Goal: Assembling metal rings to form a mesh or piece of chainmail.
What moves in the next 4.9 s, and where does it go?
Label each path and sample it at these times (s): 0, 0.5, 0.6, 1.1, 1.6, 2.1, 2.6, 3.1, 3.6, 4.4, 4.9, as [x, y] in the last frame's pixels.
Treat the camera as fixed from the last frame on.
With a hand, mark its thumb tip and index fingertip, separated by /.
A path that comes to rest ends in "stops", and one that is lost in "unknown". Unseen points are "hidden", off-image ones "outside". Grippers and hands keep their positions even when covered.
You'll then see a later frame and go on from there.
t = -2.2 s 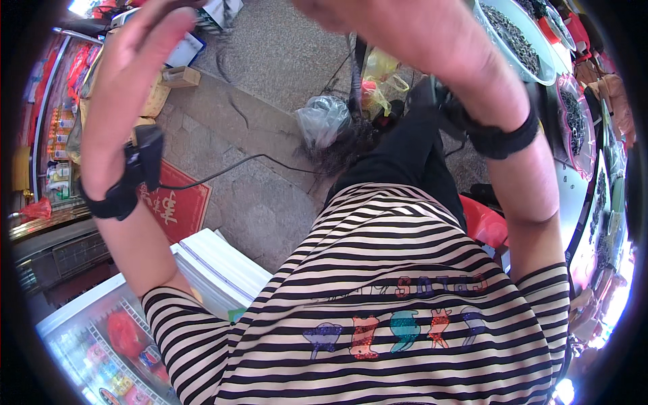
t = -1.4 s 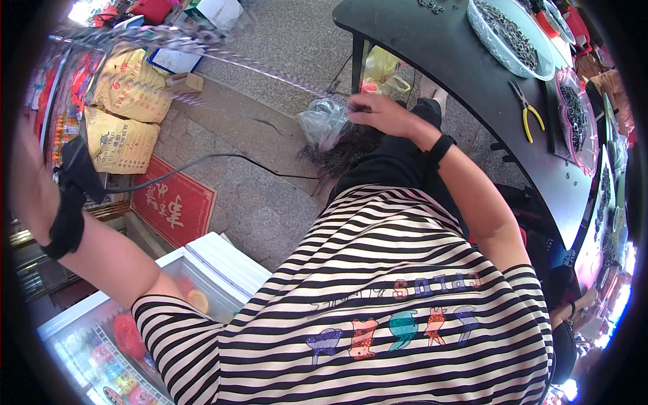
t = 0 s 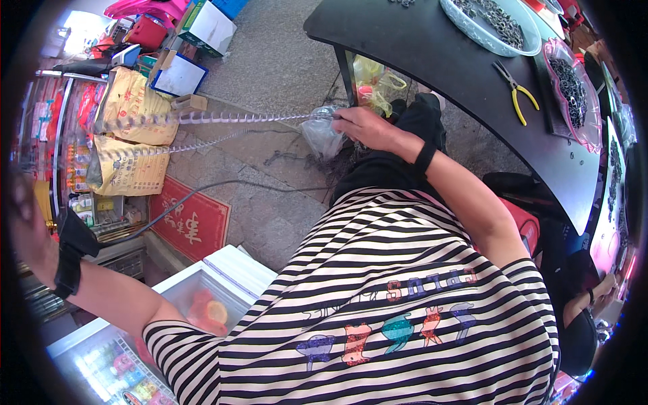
long dark metal chain: [273, 118] [269, 85] [267, 78] [292, 113] [328, 121] [317, 123] [335, 132] [354, 130] [333, 129] [332, 107] [326, 69]
right hand: [333, 128]/[336, 129] [272, 75]/[274, 62] [281, 89]/[285, 78] [323, 129]/[329, 130] [298, 79]/[306, 95] [251, 71]/[272, 98] [290, 63]/[290, 91] [276, 88]/[293, 101] [300, 76]/[295, 69] [332, 108]/[333, 87] [340, 82]/[336, 57]

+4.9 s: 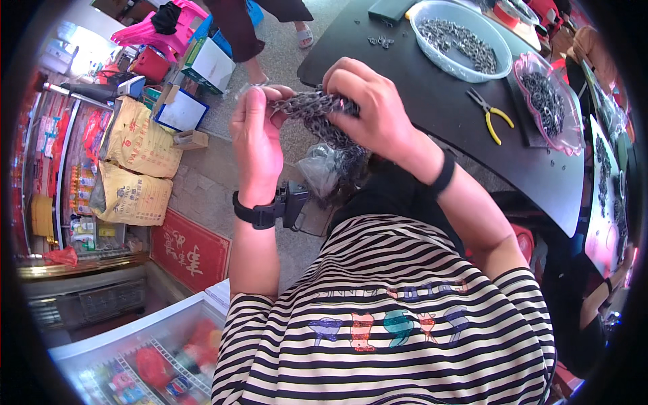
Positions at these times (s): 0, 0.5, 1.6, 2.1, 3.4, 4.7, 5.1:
long dark metal chain: [319, 114] [304, 120] [331, 123] [330, 150] [326, 152] [324, 148] [332, 152]
left hand: [264, 92]/[286, 99] [261, 83]/[282, 81] [288, 93]/[300, 86] [282, 95]/[295, 88] [309, 164]/[293, 129] [274, 153]/[272, 144] [233, 144]/[242, 143]
right hand: [330, 124]/[327, 104] [321, 120]/[313, 96] [349, 123]/[343, 106] [339, 196]/[323, 176] [332, 162]/[327, 108] [344, 111]/[347, 110] [356, 119]/[351, 100]

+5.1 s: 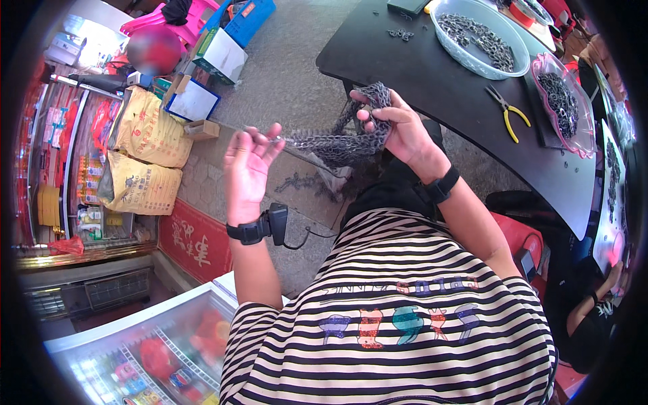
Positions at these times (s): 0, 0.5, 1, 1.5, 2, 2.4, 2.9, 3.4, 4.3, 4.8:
long dark metal chain: [349, 144] [337, 117] [293, 124] [336, 147] [314, 142] [327, 138] [341, 143] [347, 136] [339, 144] [342, 137]
left hand: [246, 135]/[255, 133] [240, 145]/[248, 136] [315, 148]/[325, 144] [268, 124]/[283, 114] [291, 124]/[297, 104] [290, 147]/[288, 127] [333, 165]/[322, 126] [282, 142]/[278, 115] [251, 118]/[266, 114] [285, 114]/[299, 116]
right hand: [375, 110]/[368, 91] [340, 129]/[324, 87] [295, 160]/[264, 106] [394, 146]/[386, 128] [316, 159]/[315, 120] [333, 122]/[335, 112] [348, 127]/[334, 108] [354, 114]/[349, 104] [346, 107]/[343, 104] [330, 150]/[336, 118]

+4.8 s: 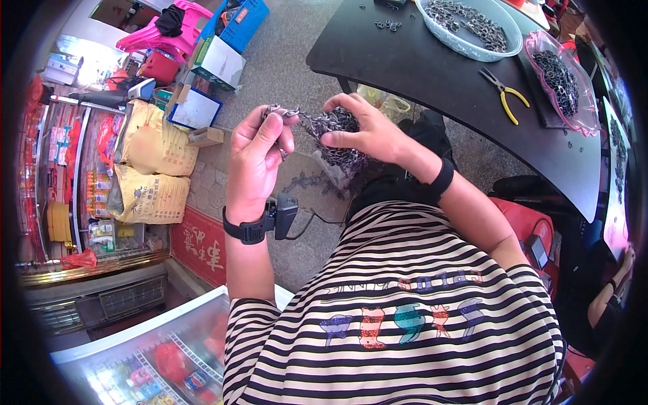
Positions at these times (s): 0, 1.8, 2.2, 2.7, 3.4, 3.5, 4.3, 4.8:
long dark metal chain: [334, 132] [323, 139] [319, 138] [325, 132] [338, 101] [336, 105] [324, 137] [324, 138]
left hand: [273, 114]/[288, 114] [295, 136]/[295, 120] [288, 129]/[295, 114] [298, 140]/[295, 128] [304, 170]/[308, 171] [256, 149]/[267, 148] [328, 132]/[337, 133] [262, 127]/[268, 121]
right hand: [325, 145]/[330, 114] [344, 129]/[339, 116] [332, 161]/[326, 124] [336, 126]/[331, 104] [345, 71]/[338, 55] [348, 72]/[337, 56] [230, 12]/[212, 14] unknown

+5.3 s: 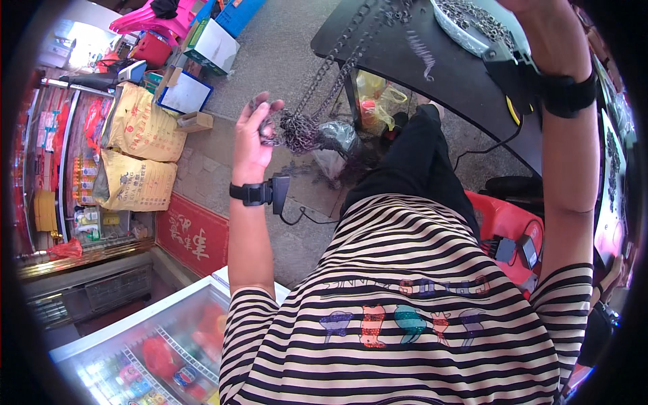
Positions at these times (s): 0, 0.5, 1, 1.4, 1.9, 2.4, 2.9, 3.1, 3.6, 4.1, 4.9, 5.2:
long dark metal chain: [301, 130] [309, 140] [337, 133] [338, 126] [361, 125] [345, 164] [392, 167] [393, 153] [382, 126] [383, 123] [389, 111] [366, 133]
left hand: [265, 106]/[266, 95] [269, 93]/[280, 81] [297, 110]/[294, 92] [333, 144]/[337, 133] [291, 117]/[300, 116] [288, 122]/[298, 100] [242, 62]/[238, 12] [267, 78]/[263, 44] [223, 68]/[228, 59] [209, 55]/[212, 38] [164, 15]/outside outside

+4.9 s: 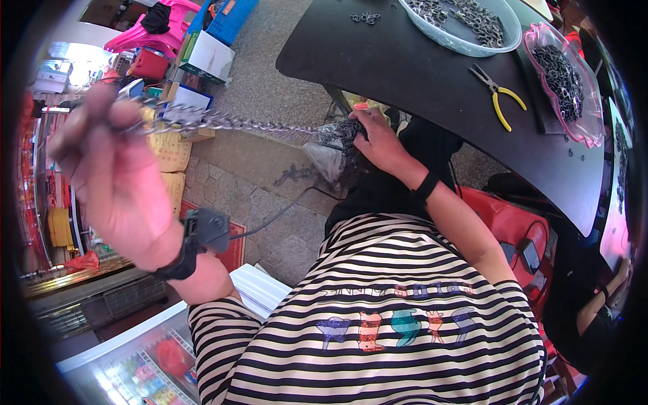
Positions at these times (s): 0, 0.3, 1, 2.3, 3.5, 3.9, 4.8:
long dark metal chain: [342, 138] [318, 164] [363, 142] [364, 134] [341, 132] [349, 135] [337, 153]
left hand: [97, 136]/[62, 138] [83, 127]/[46, 145] [162, 175]/[155, 161] [339, 143]/[349, 144] [272, 129]/[298, 121] [297, 144]/[325, 138] [336, 162]/[319, 141]
right hand: [358, 137]/[353, 116] [332, 168]/[321, 147] [383, 130]/[368, 117] [370, 134]/[368, 112] [360, 121]/[370, 104] [349, 146]/[365, 114] [341, 158]/[341, 144]

